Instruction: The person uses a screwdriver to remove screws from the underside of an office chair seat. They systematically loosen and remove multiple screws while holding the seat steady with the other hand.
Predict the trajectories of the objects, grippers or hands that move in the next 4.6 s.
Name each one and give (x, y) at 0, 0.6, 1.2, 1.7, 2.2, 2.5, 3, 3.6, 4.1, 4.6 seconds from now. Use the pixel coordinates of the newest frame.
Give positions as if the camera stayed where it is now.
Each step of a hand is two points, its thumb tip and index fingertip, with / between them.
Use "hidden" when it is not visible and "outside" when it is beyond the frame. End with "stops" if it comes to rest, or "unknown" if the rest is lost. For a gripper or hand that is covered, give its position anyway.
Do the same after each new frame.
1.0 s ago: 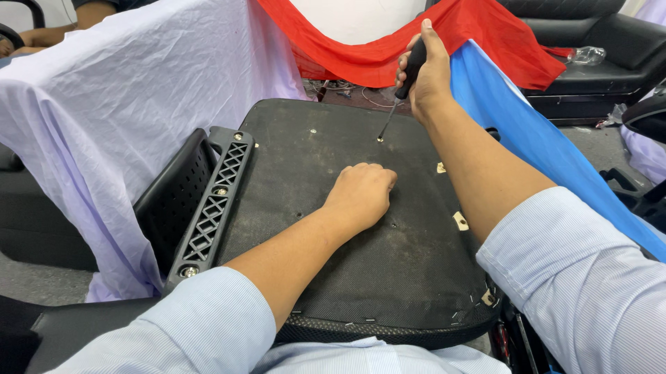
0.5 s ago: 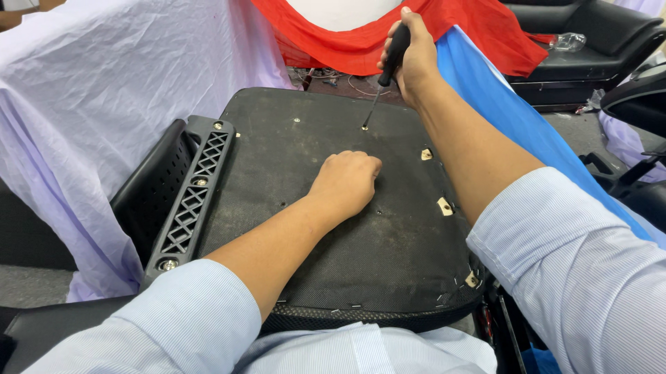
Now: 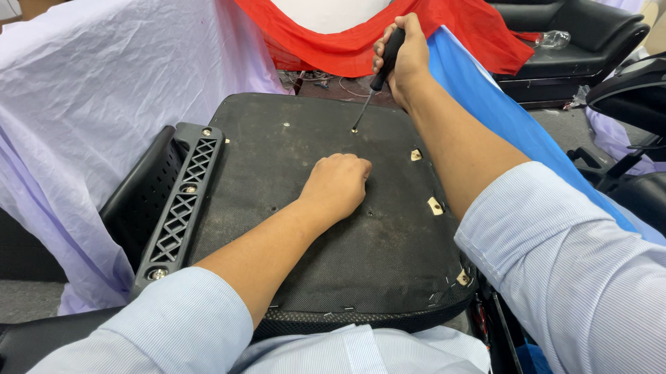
black-handled screwdriver: (378, 81) (376, 79) (381, 78) (382, 82) (385, 79) (385, 79) (377, 76) (365, 76) stops
right hand: (401, 17)/(390, 37) (389, 19)/(385, 32) (406, 8)/(392, 27) (403, 19)/(396, 40) (410, 18)/(393, 42) (420, 17)/(405, 37) (404, 9)/(383, 34) (381, 11)/(365, 14) (380, 14)/(378, 27) (372, 12)/(385, 21)

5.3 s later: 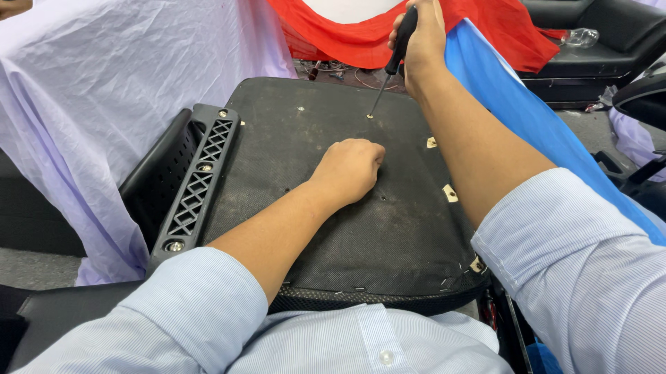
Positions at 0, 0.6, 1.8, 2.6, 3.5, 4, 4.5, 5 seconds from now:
right hand: outside/(410, 7) outside/(406, 10) outside/(405, 15) outside/(397, 10) outside/(395, 9) outside/(420, 12) outside/(413, 14) (430, 2)/(412, 17)

